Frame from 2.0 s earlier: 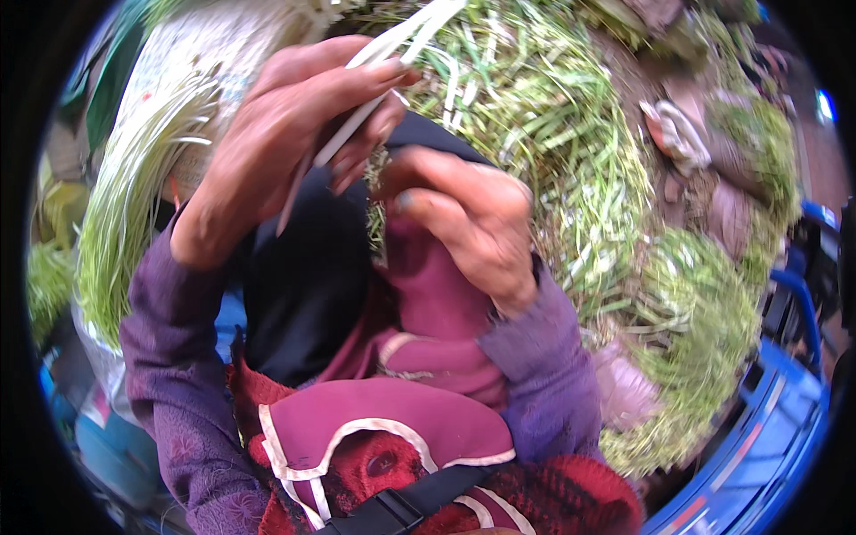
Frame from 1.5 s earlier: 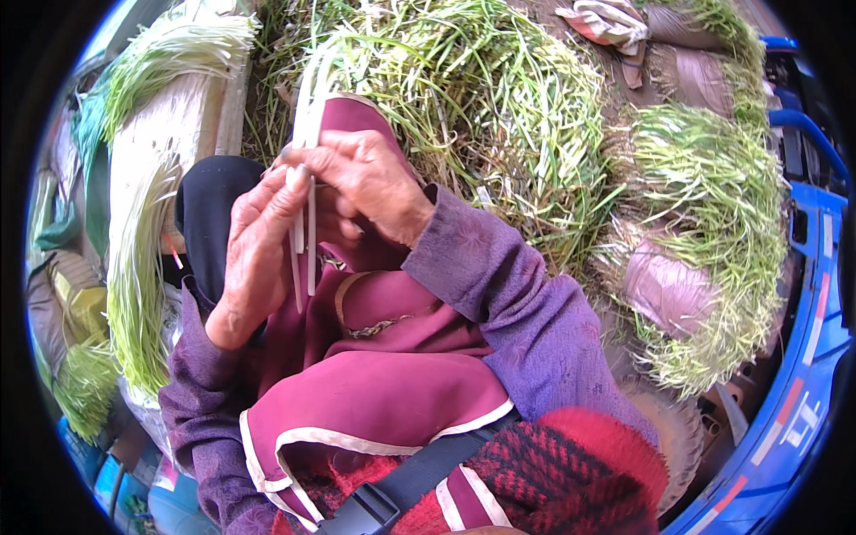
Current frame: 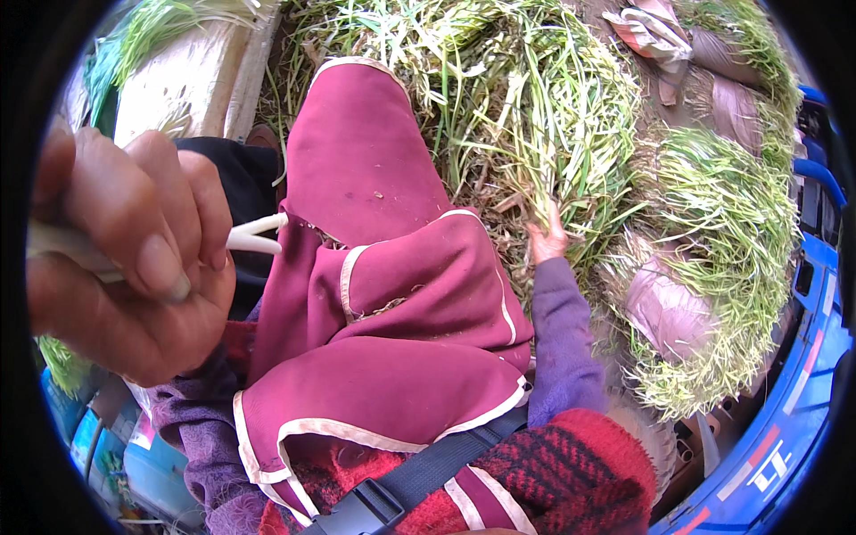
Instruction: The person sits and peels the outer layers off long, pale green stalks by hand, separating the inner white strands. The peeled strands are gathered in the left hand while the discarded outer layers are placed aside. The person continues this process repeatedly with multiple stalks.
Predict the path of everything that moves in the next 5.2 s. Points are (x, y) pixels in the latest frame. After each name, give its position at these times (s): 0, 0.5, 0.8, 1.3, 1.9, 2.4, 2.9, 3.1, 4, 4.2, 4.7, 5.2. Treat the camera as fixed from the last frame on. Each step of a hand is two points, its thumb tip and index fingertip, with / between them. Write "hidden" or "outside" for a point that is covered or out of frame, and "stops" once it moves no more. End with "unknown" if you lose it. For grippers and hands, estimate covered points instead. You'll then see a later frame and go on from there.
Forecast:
bunch of peeled white stalks: (94, 251) (298, 146) (296, 134) (306, 117) (273, 100) (244, 115) (281, 98) (297, 93) (307, 108) (317, 104) (307, 98) (315, 98)
handful of loose green leaves: (548, 167) (609, 200) (583, 205) (560, 151) hidden hidden hidden hidden hidden hidden hidden hidden
clump of green leaves and peelings: hidden hidden hidden (484, 48) outside (450, 22) (524, 44) (509, 22) hidden hidden hidden hidden
bundle of unpeeled stalks with brown roots: hidden hidden hidden hidden hidden hidden hidden hidden (501, 82) (501, 82) (508, 40) (495, 59)
right hand: (531, 223)/(546, 195) (606, 242)/(607, 215) (583, 280)/(587, 258) (524, 299)/(521, 280) (421, 52)/(473, 23) (516, 76)/(547, 56) (543, 102)/(572, 85) (474, 77)/(498, 55) (483, 330)/(482, 323) (496, 224)/(501, 213) (577, 113)/(583, 102) (552, 151)/(563, 148)

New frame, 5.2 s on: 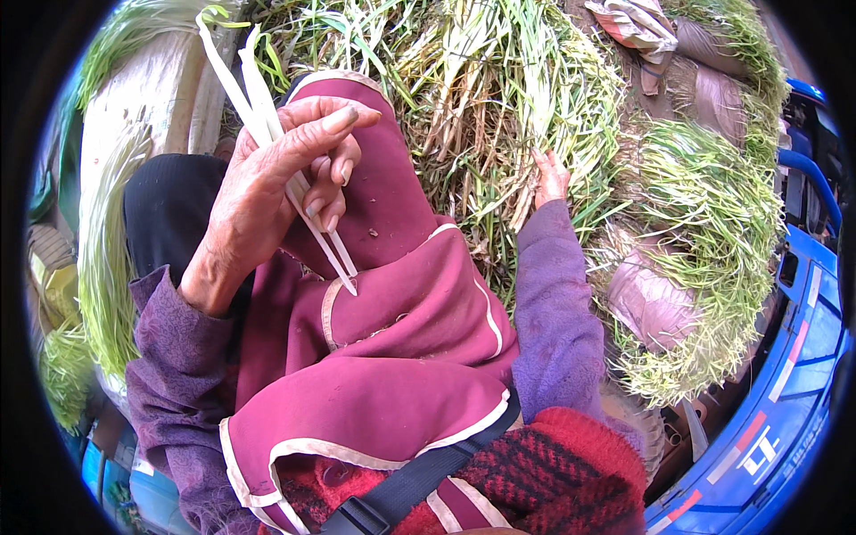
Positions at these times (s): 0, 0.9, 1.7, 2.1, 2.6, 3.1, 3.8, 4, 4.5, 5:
bunch of peeled white stalks: (272, 140) (272, 138) (274, 136) (276, 136) (278, 139) (279, 138) (272, 132) (286, 126) (287, 130) (268, 106)
bundle of unpeeled stalks with brown roots: (481, 80) (472, 85) (466, 61) (477, 70) (459, 77) stops
pale green stalk: hidden hidden hidden hidden hidden (483, 71) (492, 157) (495, 185) (390, 208) (378, 173)
left hand: (339, 109)/(372, 118) (340, 112)/(372, 119) (345, 110)/(375, 120) (347, 110)/(374, 120) (345, 110)/(375, 117) (346, 113)/(376, 120) (343, 107)/(373, 113) (358, 108)/(386, 108) (386, 128)/(389, 126) (353, 100)/(347, 73)
right hand: (533, 152)/(544, 147) (508, 105)/(517, 97) (485, 104)/(496, 81) (518, 85)/(519, 75) (525, 99)/(533, 93) (480, 98)/(482, 102) (522, 202)/(500, 189) (492, 270)/(481, 249) (435, 335)/(436, 303) (515, 158)/(495, 165)

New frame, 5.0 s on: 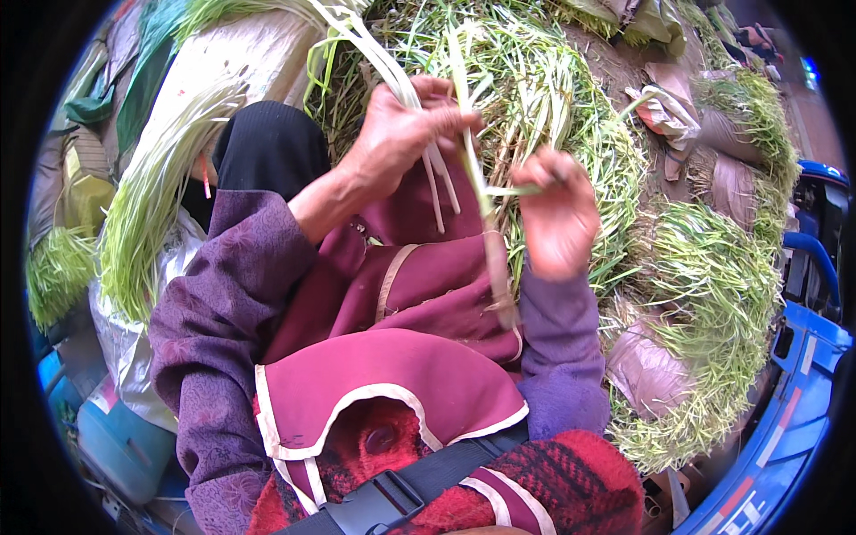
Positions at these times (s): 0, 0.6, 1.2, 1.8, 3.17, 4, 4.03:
bunch of peeled white stalks: (407, 96) (409, 87) (396, 82) (372, 78) (359, 102) (410, 105) (413, 105)
pale green stalk: (475, 167) (482, 144) (609, 99) (444, 120) hidden hidden hidden
pale green stalk: hidden hidden hidden hidden (576, 139) (480, 148) (480, 145)
left hand: (473, 113)/(465, 96) (473, 106)/(472, 82) (455, 93)/(451, 72) (411, 53)/(416, 51) (389, 45)/(418, 47) (468, 106)/(467, 107) (469, 105)/(467, 107)
right hand: (569, 176)/(555, 177) (521, 205)/(526, 177) (595, 102)/(587, 98) (463, 207)/(456, 185) (578, 156)/(573, 163) (464, 194)/(473, 189) (464, 191)/(470, 180)

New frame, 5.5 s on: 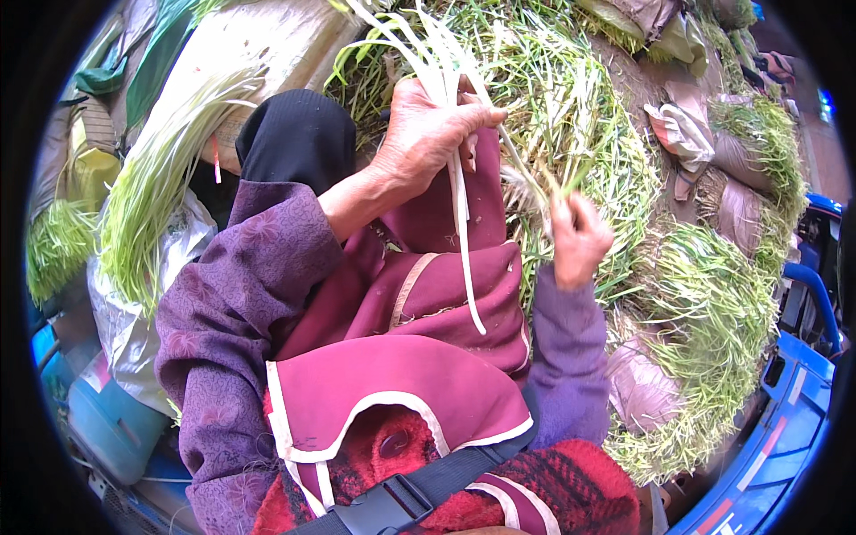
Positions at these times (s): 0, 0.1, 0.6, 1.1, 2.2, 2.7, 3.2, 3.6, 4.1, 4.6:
bunch of peeled white stalks: (447, 100) (451, 102) (444, 101) (446, 111) (466, 114) (460, 118) (482, 119) (450, 98) (466, 114) (439, 99)
pale green stalk: (504, 134) (502, 131) (511, 153) (466, 178) hidden hidden hidden hidden hidden hidden
pale green stalk: hidden hidden hidden hidden (567, 142) (511, 128) (522, 123) (499, 111) (519, 128) (658, 120)
left hand: (502, 112)/(492, 113) (507, 116)/(497, 110) (495, 90)/(500, 84) (491, 77)/(511, 96) (518, 123)/(506, 118) (514, 127)/(503, 127) (534, 143)/(524, 133) (508, 114)/(497, 83) (523, 130)/(517, 128) (500, 107)/(488, 91)
right hand: (553, 203)/(556, 197) (550, 253)/(551, 250) (539, 294)/(542, 281) (527, 166)/(519, 158) (548, 186)/(558, 173) (540, 178)/(545, 170) (557, 191)/(559, 183) (605, 171)/(596, 162) (526, 174)/(531, 151) (648, 149)/(637, 132)

